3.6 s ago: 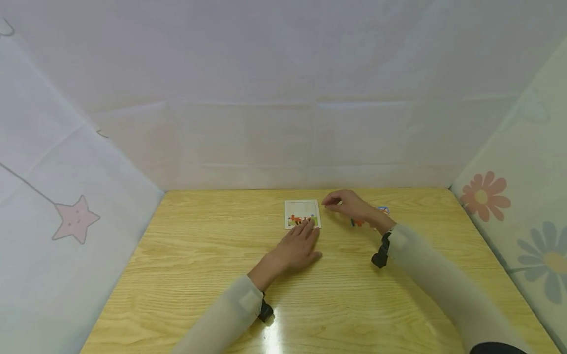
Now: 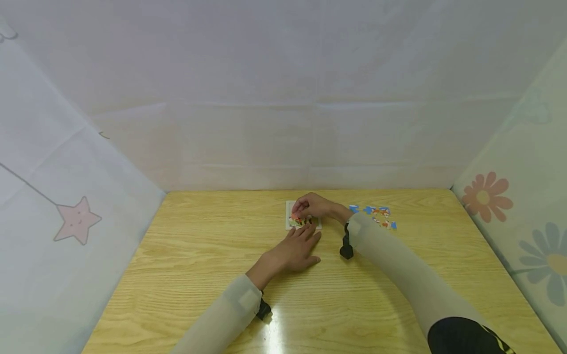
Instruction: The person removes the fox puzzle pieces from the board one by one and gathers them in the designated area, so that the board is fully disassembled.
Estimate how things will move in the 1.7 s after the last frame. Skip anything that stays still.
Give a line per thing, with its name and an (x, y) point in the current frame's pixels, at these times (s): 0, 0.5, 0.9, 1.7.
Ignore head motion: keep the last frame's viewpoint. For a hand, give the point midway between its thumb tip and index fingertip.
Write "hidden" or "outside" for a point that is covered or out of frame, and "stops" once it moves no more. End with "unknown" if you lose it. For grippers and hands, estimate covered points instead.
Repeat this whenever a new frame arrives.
orange and pale green puzzle piece: (294, 221) (297, 216) (304, 210) hidden
right hand: (288, 215) (291, 208) (298, 203) unknown

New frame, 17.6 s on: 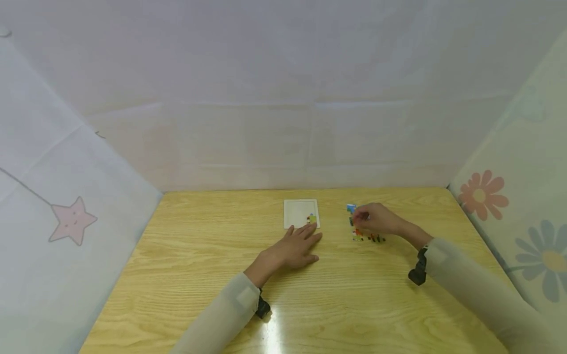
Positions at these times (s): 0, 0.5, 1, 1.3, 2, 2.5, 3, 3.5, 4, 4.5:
right hand: (346, 223) (329, 218) (318, 215) (312, 214) (305, 215) (305, 216) (304, 215) stops

